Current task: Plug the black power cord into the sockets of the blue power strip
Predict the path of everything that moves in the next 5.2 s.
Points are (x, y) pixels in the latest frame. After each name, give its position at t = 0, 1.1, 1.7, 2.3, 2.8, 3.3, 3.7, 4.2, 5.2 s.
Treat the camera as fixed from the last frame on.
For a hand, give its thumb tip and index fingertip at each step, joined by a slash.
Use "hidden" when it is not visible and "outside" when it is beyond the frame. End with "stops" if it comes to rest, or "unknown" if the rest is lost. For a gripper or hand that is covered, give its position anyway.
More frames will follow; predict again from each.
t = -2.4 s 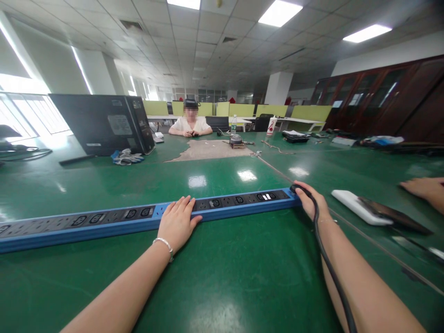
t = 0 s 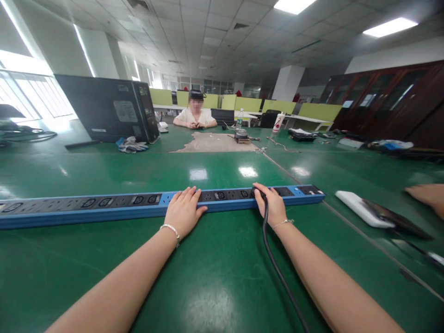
black power cord with plug: (257, 191) (210, 190) (212, 192) (205, 195) (210, 201) (211, 200) (207, 185) (159, 190) (151, 183)
left hand: (205, 207)/(201, 191) (204, 206)/(200, 191) (205, 207)/(197, 189) (200, 203)/(196, 189) (204, 205)/(201, 185) (207, 198)/(213, 191) (207, 189)/(209, 181) (164, 192)/(162, 185) (154, 189)/(150, 181)
right hand: (257, 191)/(252, 185) (208, 189)/(205, 183) (212, 189)/(210, 183) (204, 193)/(202, 186) (210, 205)/(205, 187) (214, 206)/(213, 190) stops

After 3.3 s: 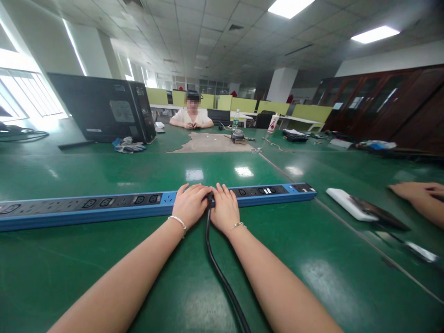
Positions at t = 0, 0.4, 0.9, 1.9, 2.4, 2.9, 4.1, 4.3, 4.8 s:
black power cord with plug: (210, 198) (206, 184) (159, 189) (152, 183) (116, 195) (115, 201) (163, 194) (165, 197) (167, 198)
left hand: (207, 197)/(212, 190) (207, 188)/(209, 180) (165, 191)/(162, 185) (156, 188)/(151, 180) (121, 197)/(116, 189) (123, 203)/(120, 194) (169, 196)/(165, 188) (171, 198)/(168, 191) (170, 200)/(168, 192)

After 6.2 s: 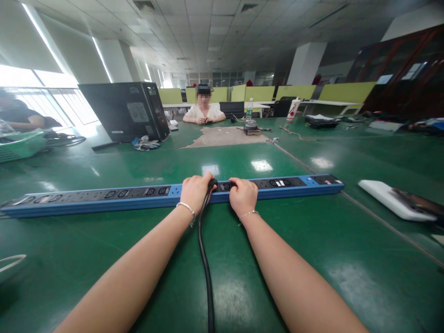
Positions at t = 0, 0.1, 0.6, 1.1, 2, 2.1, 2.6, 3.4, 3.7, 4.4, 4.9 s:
black power cord with plug: (212, 184) (215, 187) (212, 191) (214, 192) (269, 178) (268, 178) (265, 181) (307, 176) (303, 177) stops
left hand: (216, 186)/(213, 181) (217, 186)/(215, 183) (208, 193)/(213, 183) (209, 195)/(209, 182) (214, 197)/(212, 184) stops
right hand: (236, 187)/(229, 181) (236, 187)/(228, 180) (212, 195)/(209, 177) (213, 189)/(209, 181) (271, 180)/(269, 173) (270, 180)/(267, 173) (266, 184)/(263, 176) (309, 178)/(308, 172) (306, 179)/(304, 173) stops

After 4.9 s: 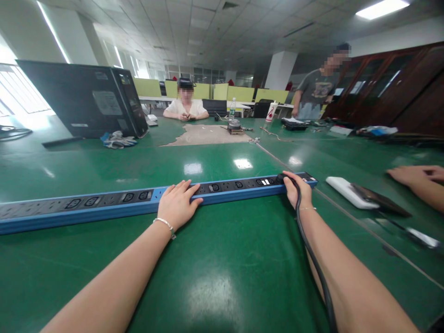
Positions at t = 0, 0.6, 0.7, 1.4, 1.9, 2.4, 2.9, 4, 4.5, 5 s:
black power cord with plug: (282, 178) (294, 174) (291, 177) (289, 174) (281, 178) (282, 178) (254, 179) (251, 181) (251, 181) (207, 183)
right hand: (285, 179)/(283, 174) (298, 176)/(295, 172) (295, 176)/(292, 172) (297, 173)/(294, 169) (285, 178)/(282, 173) (287, 177)/(285, 172) (257, 178)/(255, 173) (252, 183)/(249, 176) (254, 183)/(251, 175) (211, 185)/(208, 177)

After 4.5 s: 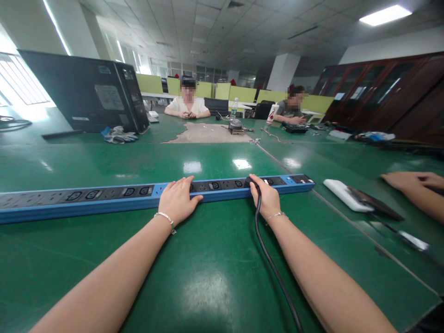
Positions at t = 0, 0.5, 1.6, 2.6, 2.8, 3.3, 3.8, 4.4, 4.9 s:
black power cord with plug: (250, 180) (208, 180) (200, 183) (205, 187) (205, 187) (206, 188) (168, 169) (158, 186) (159, 190)
left hand: (200, 195)/(193, 177) (201, 196)/(193, 178) (199, 194)/(194, 179) (202, 195)/(202, 179) (203, 194)/(202, 180) (201, 187)/(208, 180) (173, 175)/(175, 164) (162, 189)/(164, 181) (164, 192)/(165, 183)
right hand: (253, 183)/(251, 174) (211, 182)/(208, 174) (201, 183)/(198, 175) (211, 198)/(206, 179) stops

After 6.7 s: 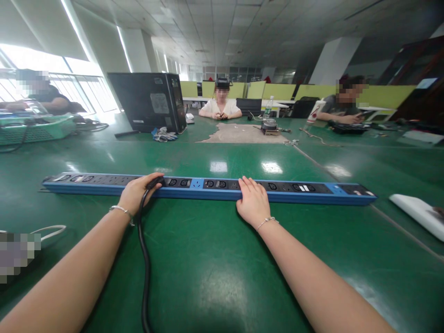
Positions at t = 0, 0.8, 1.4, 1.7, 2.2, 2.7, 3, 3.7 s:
black power cord with plug: (157, 181) (194, 181) (196, 183) (196, 183) (202, 176) (235, 180) (237, 184) (236, 187)
left hand: (161, 183)/(161, 175) (198, 183)/(200, 174) (200, 186)/(202, 176) (201, 185)/(202, 176) (204, 178)/(204, 167) (237, 182)/(240, 174) (236, 183)/(241, 176) (232, 193)/(236, 177)

